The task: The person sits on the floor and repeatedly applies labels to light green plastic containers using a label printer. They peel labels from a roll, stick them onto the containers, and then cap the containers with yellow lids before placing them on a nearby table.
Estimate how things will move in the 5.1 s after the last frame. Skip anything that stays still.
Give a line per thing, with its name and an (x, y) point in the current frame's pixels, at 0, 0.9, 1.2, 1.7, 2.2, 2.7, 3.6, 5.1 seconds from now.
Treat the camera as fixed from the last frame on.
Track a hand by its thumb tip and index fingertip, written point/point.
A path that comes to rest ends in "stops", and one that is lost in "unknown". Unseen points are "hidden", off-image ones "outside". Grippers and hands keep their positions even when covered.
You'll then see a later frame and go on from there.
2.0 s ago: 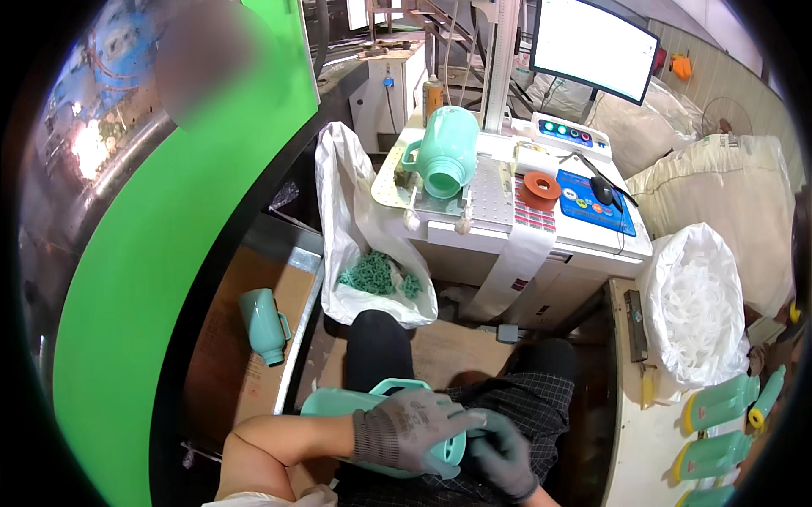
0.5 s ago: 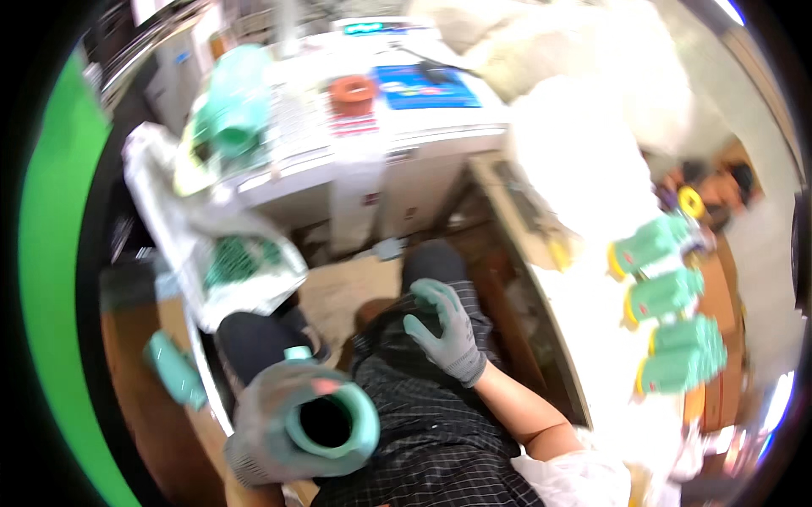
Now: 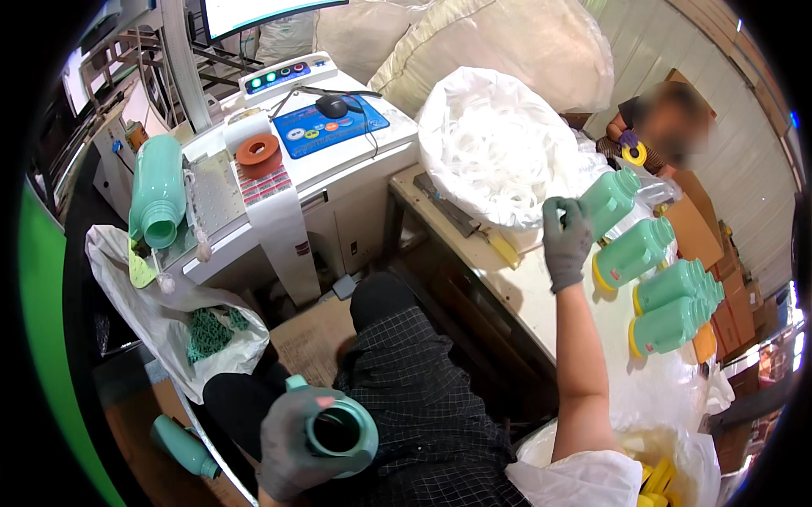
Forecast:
light green plastic jug: (332, 433) (351, 419) (341, 416) (326, 427) (331, 435) (347, 428) (360, 401) (340, 383)
white label backing strip: (284, 234) (284, 234) (284, 234) (284, 234) (284, 234) (284, 234) (294, 240) (251, 240)
small red and white label: hidden hidden hidden hidden hidden (304, 251) (327, 259) (278, 385)
translucent white plastic ring: hidden hidden (339, 342) (330, 396) hidden hidden hidden hidden
left hand: (369, 453)/(333, 399) (382, 422)/(348, 376) (371, 412)/(323, 367) (355, 433)/(335, 427) (324, 417)/(319, 386) (367, 375)/(356, 367) (300, 299)/(300, 287) (296, 399)/(291, 391)
right hand: (545, 205)/(552, 205) (529, 194)/(537, 195) (362, 360)/(352, 338) (355, 453)/(342, 419) (338, 435)/(332, 413) (370, 418)/(378, 398) (334, 267)/(328, 253) (410, 431)/(409, 361)

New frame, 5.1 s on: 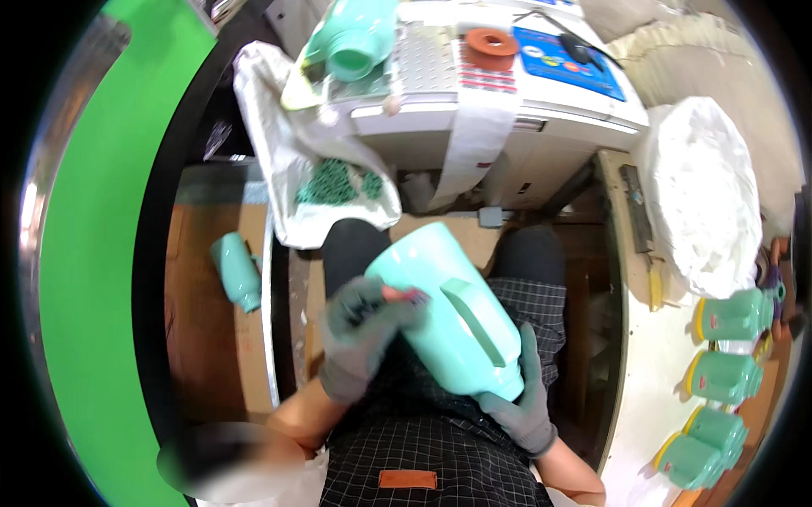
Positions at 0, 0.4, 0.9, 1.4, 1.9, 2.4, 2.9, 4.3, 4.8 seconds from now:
light green plastic jug: (450, 314) (421, 319) (423, 304) (581, 209) (367, 24) (363, 23) (352, 35) stops
light green plastic jug: (357, 35) (357, 35) (357, 35) (358, 35) (391, 340) (382, 340) (385, 341) (415, 326) (416, 326)
small red and white label: (414, 297) (347, 306) (382, 262) (566, 131) hidden hidden hidden (430, 399) (428, 396)
left hand: (406, 311)/(406, 300) (351, 305)/(355, 310) (315, 278)/(300, 272) (359, 84)/(362, 39) (388, 315)/(363, 263) (382, 331)/(364, 270) (376, 323)/(368, 267) (417, 269)/(433, 237) (417, 260)/(434, 232)
right hand: (478, 402)/(521, 333) (449, 401)/(486, 338) (466, 381)/(502, 315) (590, 303)/(641, 256) (363, 92)/(343, 42) (347, 90)/(337, 40) (539, 280)/(569, 253) outside outside

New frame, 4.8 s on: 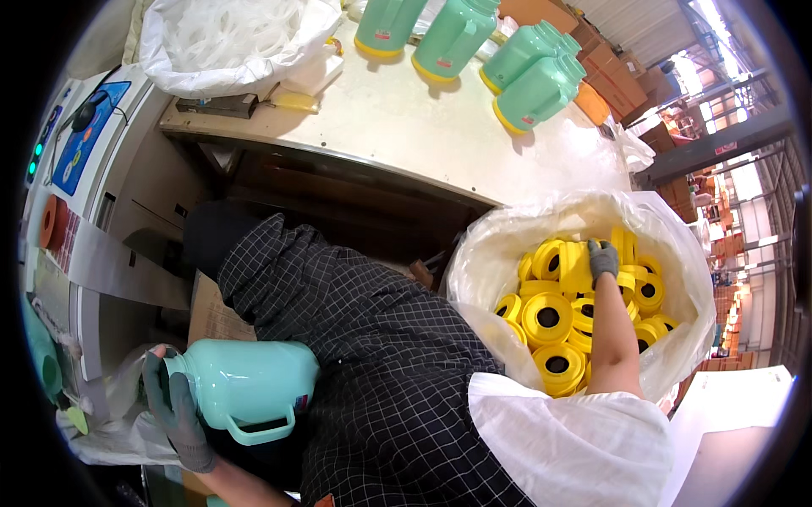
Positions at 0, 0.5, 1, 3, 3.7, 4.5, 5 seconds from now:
light green plastic jug: (247, 384) (246, 391) (247, 387) (238, 374) (202, 363) stops
yellow round lid: hidden hidden (573, 273) (536, 267) (291, 215) (355, 77) (344, 96)
yellow round lid: hidden hidden (565, 267) (521, 271) (274, 240) (266, 251) (248, 246)
yellow round lid: (570, 267) (565, 265) (555, 261) (506, 274) (254, 266) (247, 280) (241, 280)
small red and white label: (302, 402) (302, 406) (303, 405) (277, 396) (268, 391) (248, 381) (248, 381)
left hand: (173, 381)/(158, 351) (173, 395)/(156, 366) (171, 384)/(156, 356) (159, 353)/(155, 344) (253, 306)/(198, 289) (278, 285)/(235, 277) (259, 273)/(235, 271)
right hand: (589, 237)/(599, 239) (588, 225)/(605, 232) (583, 241)/(580, 249) (525, 242)/(533, 249) (295, 228)/(292, 185) (343, 111)/(350, 77) (271, 260)/(258, 222)

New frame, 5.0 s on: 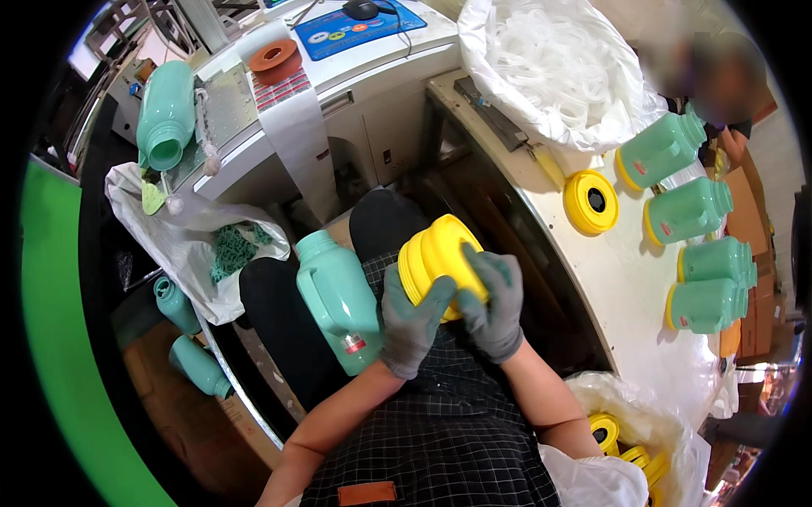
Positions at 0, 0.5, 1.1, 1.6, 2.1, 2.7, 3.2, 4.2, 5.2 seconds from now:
light green plastic jug: (339, 302) (339, 302) (341, 308) (328, 278) (327, 293) (349, 287) (521, 272) (696, 274) (696, 274)
yellow round lid: (454, 257) (621, 262) (618, 263) (618, 263) (618, 263) (618, 263) (618, 263) (620, 263) (594, 192)
yellow round lid: (424, 273) (446, 278) (467, 273) (508, 217) (438, 242) (469, 230) (550, 248) (652, 282) (652, 282)
small red and white label: (354, 342) (354, 342) (361, 342) (370, 282) (353, 265) (402, 260) (547, 287) (670, 288) (670, 288)
left hand: (445, 284)/(424, 261) (448, 293)/(429, 269) (318, 221)/(299, 209) (252, 263)/(261, 247) (287, 287)/(308, 268) (252, 318)/(263, 298) (417, 279)/(393, 233) (424, 306)/(416, 282) (299, 301)/(267, 289)
right hand: (467, 287)/(481, 252) (595, 265)/(620, 251) (453, 303)/(469, 266) (521, 217)/(507, 203) (426, 323)/(433, 242) (480, 266)/(463, 228) (469, 329)/(498, 314) (626, 286)/(648, 279) (452, 251)/(458, 218)

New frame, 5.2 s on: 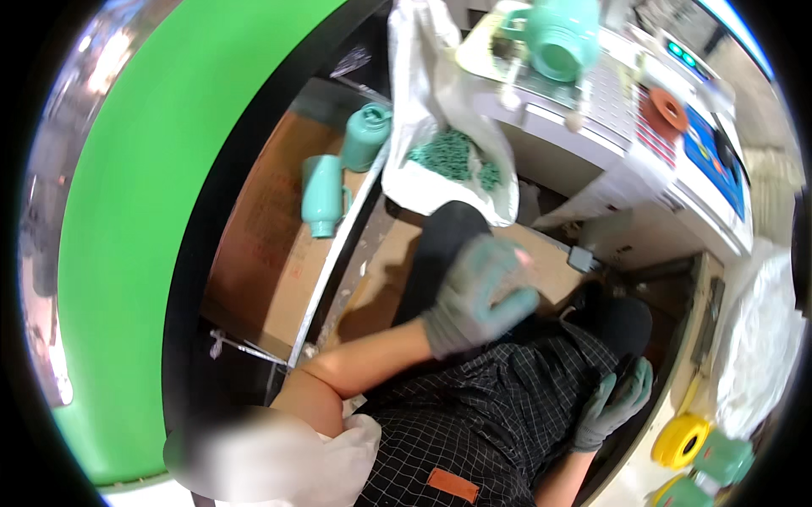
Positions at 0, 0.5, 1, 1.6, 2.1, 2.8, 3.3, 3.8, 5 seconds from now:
light green plastic jug: (365, 137) (366, 137) (340, 153) (516, 377) (475, 365) (464, 367) (528, 369) (522, 368) (535, 362)
translucent white plastic ring: hidden hidden hidden hidden hidden hidden hidden (773, 340) (553, 355)
left hand: (521, 294)/(516, 259) (386, 145)/(375, 124) (342, 179)/(332, 173) (516, 431)/(591, 356) (518, 447)/(564, 400) (466, 425)/(517, 368) (531, 408)/(573, 355) (532, 397)/(569, 348) (539, 380)/(551, 353)
right hand: (616, 376)/(643, 364) (611, 360)/(634, 348) (552, 323)/(569, 298) (509, 423)/(552, 354) (532, 436)/(537, 409) (543, 286)/(574, 252) (756, 359)/(763, 351) (759, 353)/(759, 345) (536, 391)/(567, 363)

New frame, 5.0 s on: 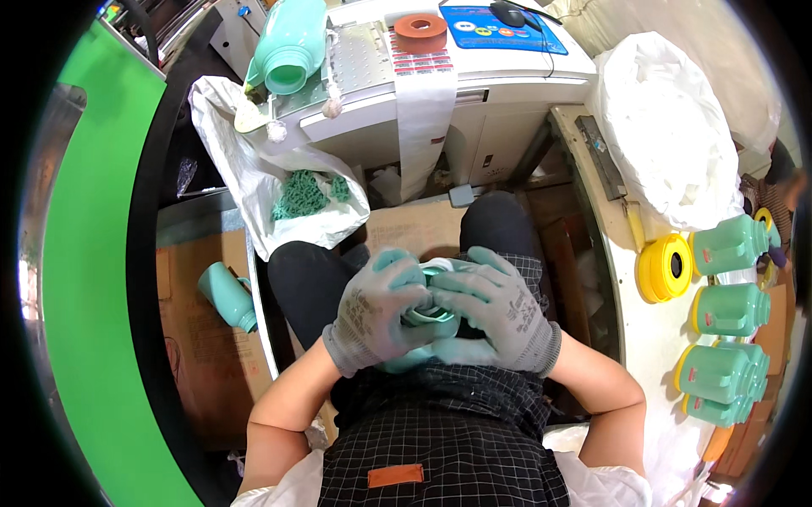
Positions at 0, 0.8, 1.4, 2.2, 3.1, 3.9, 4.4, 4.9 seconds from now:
light green plastic jug: (291, 44) (291, 44) (291, 44) (291, 44) (291, 44) (291, 44) (291, 44) (267, 44)
light green plastic jug: (425, 317) (418, 339) (438, 311) (438, 311) (441, 313) (413, 313) (411, 312) (488, 158)
small red and white label: (435, 141) (435, 141) (435, 141) (461, 176) hidden (370, 303) (380, 293) (467, 104)
left hand: (440, 328)/(431, 301) (435, 285)/(437, 277) (407, 152)/(381, 144) (454, 175)/(448, 157) (509, 378)/(510, 367) (354, 307)/(354, 304) (345, 321)/(330, 327) (289, 89)/(302, 55)
right hand: (440, 340)/(444, 300) (434, 339)/(454, 321) (501, 301)/(515, 260) (471, 188)/(461, 171) (529, 342)/(507, 323) (476, 375)/(497, 303) (475, 372)/(496, 303) (571, 262)/(601, 196)

